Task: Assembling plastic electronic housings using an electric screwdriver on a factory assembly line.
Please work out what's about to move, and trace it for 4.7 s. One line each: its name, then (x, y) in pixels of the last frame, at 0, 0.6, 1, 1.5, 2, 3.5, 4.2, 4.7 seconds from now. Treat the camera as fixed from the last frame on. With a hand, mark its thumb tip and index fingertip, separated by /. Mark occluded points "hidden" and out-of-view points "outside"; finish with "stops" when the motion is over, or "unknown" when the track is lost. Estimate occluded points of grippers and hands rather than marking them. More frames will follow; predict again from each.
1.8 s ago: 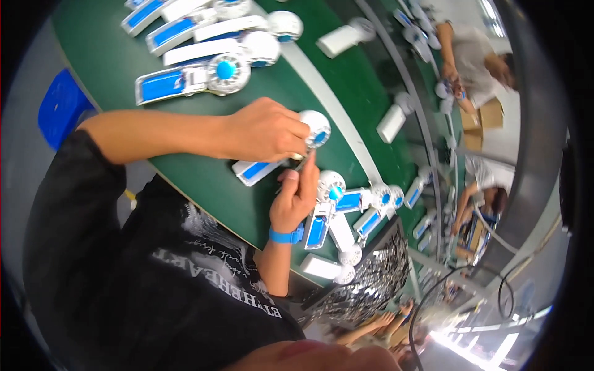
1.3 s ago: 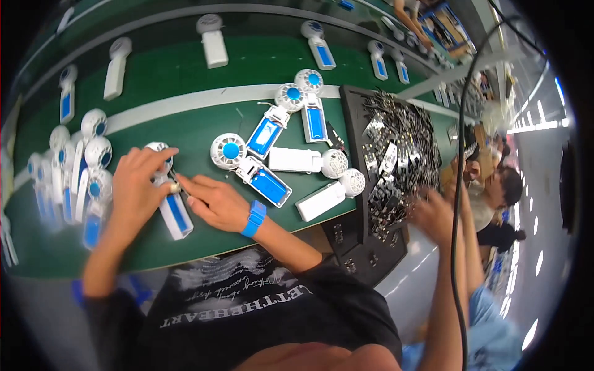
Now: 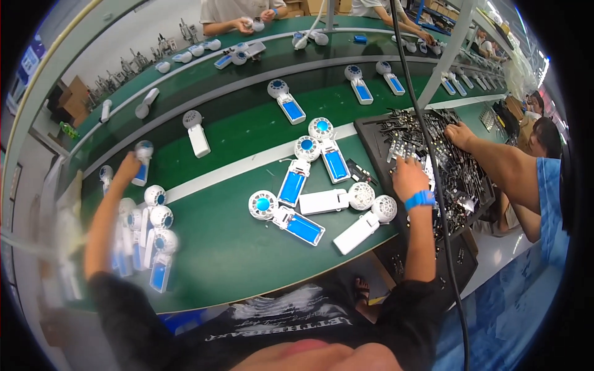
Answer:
white handheld fan with blue battery: (142, 162) (227, 208) (224, 208) (224, 214) (225, 224) (227, 224) stops
black circuit board: hidden (350, 196) (257, 238) (251, 210) (244, 215) stops
left hand: (138, 160)/(134, 149) (219, 210)/(219, 197) (217, 202)/(221, 196) (226, 207)/(229, 201) (228, 218)/(229, 211) (229, 218)/(229, 215) (227, 221)/(227, 219) (228, 207)/(229, 191)
right hand: (397, 175)/(398, 161) (344, 184)/(348, 183) (273, 245)/(261, 233) (250, 216)/(243, 200) (239, 221)/(242, 200) (242, 225)/(241, 197) (241, 234)/(235, 202) (247, 242)/(253, 210)

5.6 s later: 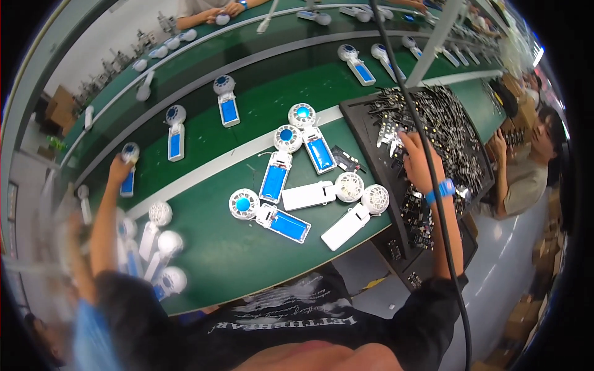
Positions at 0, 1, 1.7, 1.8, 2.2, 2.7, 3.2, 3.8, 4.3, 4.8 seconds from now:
white handheld fan with blue battery: (128, 170) (175, 259) (155, 273) (153, 271) (152, 268) (163, 268) (167, 269) (170, 271) (181, 263) (141, 149)
black circuit board: (394, 141) (274, 232) (241, 217) (240, 218) (227, 214) (224, 213) (227, 211) (232, 214) (246, 214) (155, 163)
left hand: (133, 161)/(125, 159) (211, 217)/(211, 214) (218, 225)/(216, 218) (219, 226)/(218, 220) (215, 223)/(214, 219) (222, 225)/(223, 220) (220, 222)/(222, 217) (223, 224)/(225, 223) (229, 206)/(224, 201) (135, 139)/(135, 134)
right hand: (409, 157)/(402, 132) (271, 235)/(267, 197) (229, 223)/(231, 193) (230, 222)/(231, 195) (232, 221)/(215, 198) (231, 222)/(213, 200) (233, 222)/(215, 199) (237, 221)/(217, 201) (247, 226)/(234, 200) (352, 248)/(352, 217)

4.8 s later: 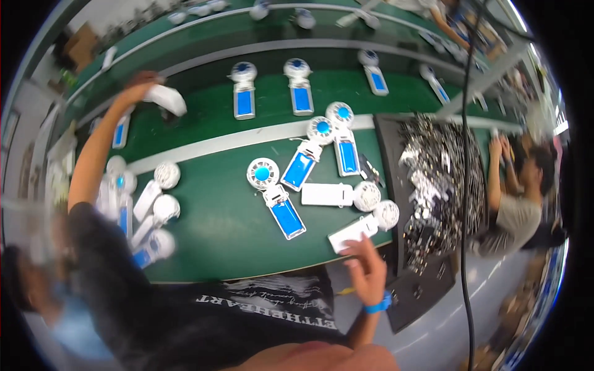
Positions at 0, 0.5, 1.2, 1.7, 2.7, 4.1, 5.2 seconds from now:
white handheld fan with blue battery: (122, 128) (114, 126) (219, 230) (211, 229) (206, 237) hidden hidden
white handheld fan with blue battery: (299, 86) (299, 86) (299, 86) (299, 86) (299, 86) (299, 86) (221, 232)
black circuit board: hidden hidden hidden (311, 228) (237, 221) hidden hidden
left hand: (157, 83)/(157, 78) (134, 97)/(132, 93) (255, 207)/(243, 175) (226, 214)/(221, 207) (225, 225)/(222, 220) (129, 72)/(127, 67) (227, 217)/(217, 197)
right hand: (352, 261)/(361, 231) (424, 220)/(426, 198) (432, 161)/(437, 137) (310, 225)/(318, 194) (238, 223)/(231, 198) (280, 252)/(278, 236) (388, 221)/(384, 200)

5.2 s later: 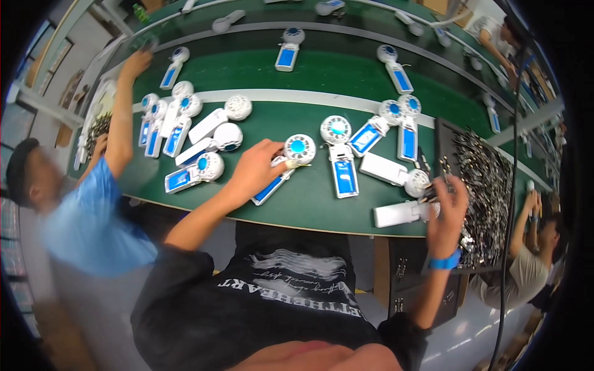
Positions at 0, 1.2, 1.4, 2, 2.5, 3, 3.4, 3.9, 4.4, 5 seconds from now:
white handheld fan with blue battery: (283, 169) (285, 180) (285, 182) (277, 182) (258, 180) (245, 157) (237, 13) hidden hidden hidden
white handheld fan with blue battery: (394, 70) (394, 70) (394, 70) (394, 70) (394, 70) (394, 70) (394, 70) (269, 61) (290, 146) (292, 168)
black circuit board: (436, 188) (296, 181) (298, 183) (295, 179) (291, 176) (261, 176) hidden hidden hidden hidden
left hand: (286, 163)/(281, 143) (285, 172)/(286, 167) (287, 173)/(288, 168) (281, 176)/(282, 173) (279, 174)/(281, 170) (266, 142)/(277, 124) (235, 21)/(227, 17) (280, 55)/(273, 44) (290, 135)/(289, 125) (289, 149)/(292, 144)
right hand: (431, 204)/(432, 181) (299, 190)/(301, 161) (296, 192)/(298, 165) (295, 194)/(296, 168) (296, 193)/(298, 166) (299, 209)/(302, 176) (411, 265)/(412, 248) (440, 165)/(441, 150) (451, 177)/(451, 159) (307, 203)/(309, 185)

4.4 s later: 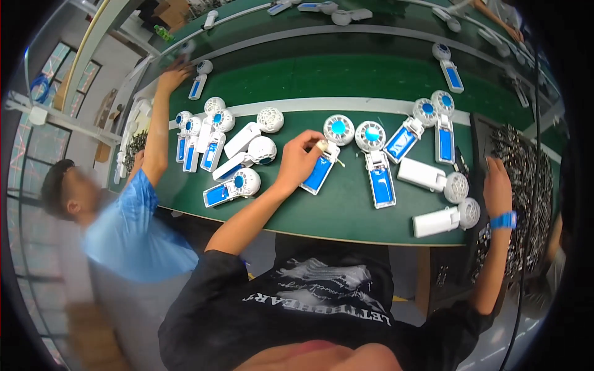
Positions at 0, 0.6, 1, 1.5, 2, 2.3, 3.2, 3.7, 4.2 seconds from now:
white handheld fan with blue battery: (327, 155) (322, 165) (321, 171) (324, 174) (324, 177) (322, 177) (348, 190) (348, 190) (352, 192)
black circuit board: hidden (349, 189) (358, 199) (343, 179) (339, 186) (339, 182) (340, 187) (345, 189) (349, 191)
left hand: (323, 146)/(321, 136) (323, 161)/(325, 156) (322, 170)/(330, 163) (321, 172)/(323, 166) (321, 172)/(326, 164) (307, 169)/(311, 162) (327, 180)/(330, 174) (334, 183)/(334, 178) (336, 184)/(338, 180)
right hand: (488, 176)/(486, 157) (344, 215)/(345, 198) (357, 213)/(361, 183) (340, 198)/(345, 169) (340, 199)/(343, 168) (341, 199)/(344, 168) (341, 205)/(344, 173) (347, 208)/(349, 177) (351, 209)/(351, 179)

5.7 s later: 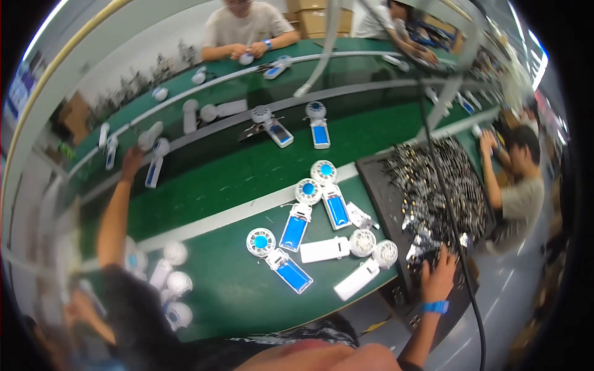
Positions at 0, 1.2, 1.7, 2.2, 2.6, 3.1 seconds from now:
white handheld fan with blue battery: (156, 162) (156, 162) (156, 162) (156, 162) (264, 251) (272, 249)
white handheld fan with attached circuit board: (272, 127) (272, 127) (234, 128) (163, 155) hidden hidden
black circuit board: hidden (293, 300) (291, 297) (292, 301) (270, 297) (279, 301)
left hand: (143, 151)/(141, 151) (223, 221)/(212, 207) (245, 143)/(236, 129) (200, 189)/(192, 190) (243, 273)/(240, 267) (235, 266)/(234, 259)
right hand: (429, 264)/(443, 247) (292, 295)/(284, 281) (291, 294)/(286, 281) (296, 297)/(292, 289) (293, 307)/(281, 307) (286, 298)/(279, 276)

